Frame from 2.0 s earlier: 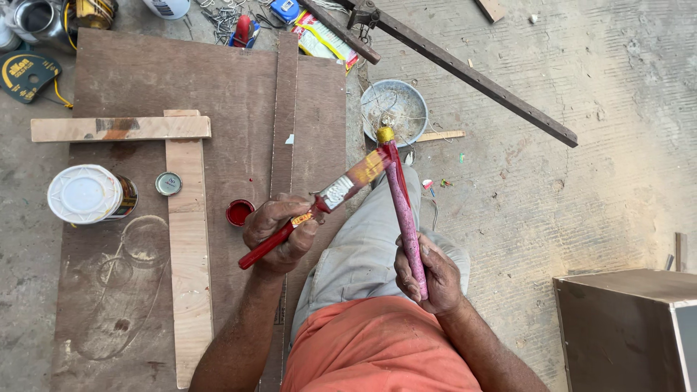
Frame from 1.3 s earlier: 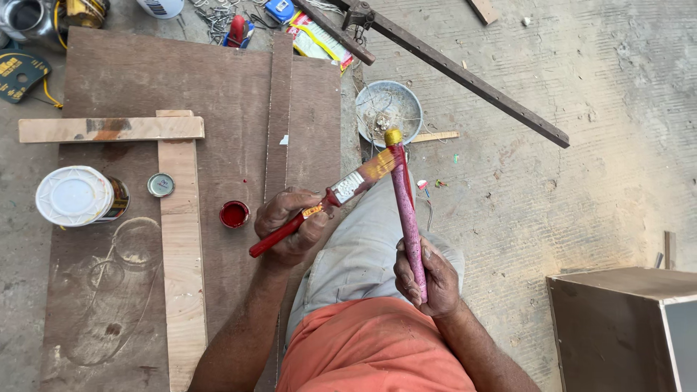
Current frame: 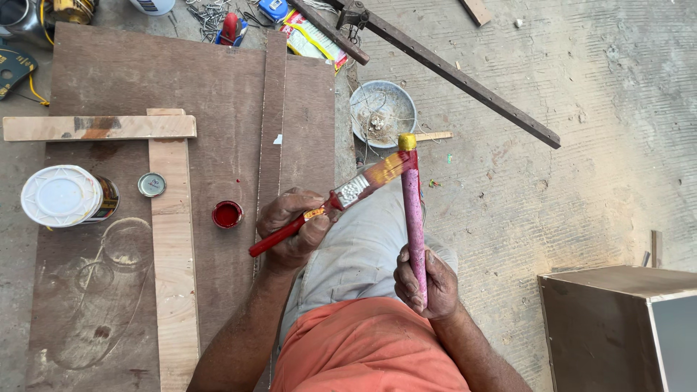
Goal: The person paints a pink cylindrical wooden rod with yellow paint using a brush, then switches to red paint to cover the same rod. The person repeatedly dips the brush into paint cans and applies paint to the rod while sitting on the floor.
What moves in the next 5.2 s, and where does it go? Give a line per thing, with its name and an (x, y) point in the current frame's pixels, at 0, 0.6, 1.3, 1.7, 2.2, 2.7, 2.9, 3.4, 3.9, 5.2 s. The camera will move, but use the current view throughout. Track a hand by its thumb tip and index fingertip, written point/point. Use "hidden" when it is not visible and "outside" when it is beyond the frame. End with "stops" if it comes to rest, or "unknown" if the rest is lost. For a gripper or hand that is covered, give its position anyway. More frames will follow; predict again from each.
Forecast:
red-handled paintbrush: (332, 204) (325, 210) (331, 211) (329, 215) (341, 217) (343, 206) (342, 214) (348, 214) (347, 214) (350, 223)
pink wooden rod with yellow tip: (414, 221) (419, 223) (418, 225) (423, 223) (427, 223) (428, 224) (430, 225) (431, 228) (431, 230) (431, 235)
left hand: (321, 220)/(314, 205) (317, 224)/(310, 209) (322, 225)/(315, 211) (319, 232)/(312, 216) (332, 231)/(324, 215) (334, 222)/(327, 206) (333, 229)/(326, 212) (336, 228)/(330, 212) (334, 231)/(327, 215) (335, 240)/(329, 221)
right hand: (431, 254)/(407, 258) (435, 255)/(411, 262) (433, 256)/(412, 267) (446, 260)/(405, 259) (445, 263)/(420, 247) (446, 266)/(421, 247) (448, 264)/(420, 247) (450, 265)/(419, 254) (452, 267)/(419, 265) (448, 268)/(420, 270)

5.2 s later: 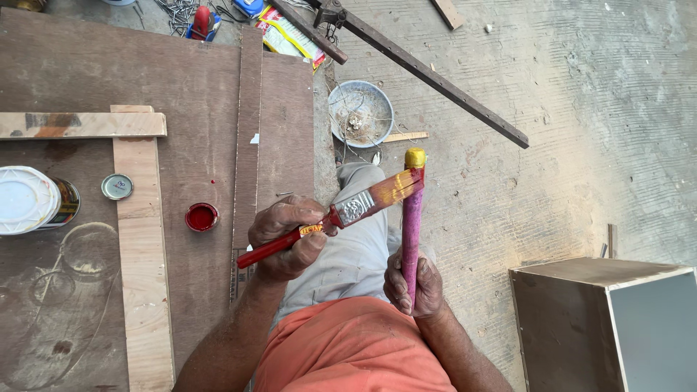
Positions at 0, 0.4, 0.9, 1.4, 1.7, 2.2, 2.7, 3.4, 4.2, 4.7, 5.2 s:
red-handled paintbrush: (332, 219) (329, 224) (324, 216) (340, 208) (332, 211) (336, 217) (336, 217) (330, 212) (349, 210) (340, 210) (345, 215)
pink wooden rod with yellow tip: (411, 230) (412, 230) (414, 224) (414, 224) (414, 223) (414, 226) (415, 229) (425, 226) (419, 230) stops
left hand: (317, 236)/(311, 217) (314, 238)/(308, 221) (312, 232)/(305, 216) (330, 224)/(324, 206) (322, 228)/(316, 210) (325, 233)/(319, 215) (322, 233)/(317, 215) (320, 226)/(315, 210) (335, 225)/(333, 208) (327, 224)/(324, 206) (332, 228)/(328, 212)
right hand: (429, 262)/(401, 265) (429, 262)/(402, 267) (427, 250)/(401, 263) (429, 251)/(402, 263) (429, 250)/(402, 262) (428, 252)/(402, 265) (428, 253)/(402, 268) (442, 261)/(407, 271) (433, 260)/(399, 278) stops

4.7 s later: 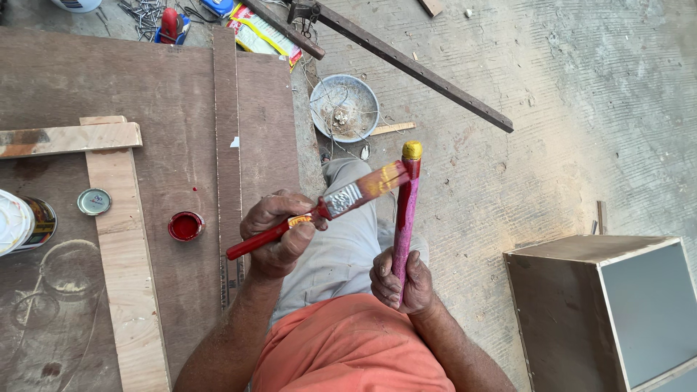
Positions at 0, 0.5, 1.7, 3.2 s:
right hand: (420, 252)/(388, 274) (419, 253)/(386, 274) (422, 254)/(390, 279) (424, 253)/(401, 294)

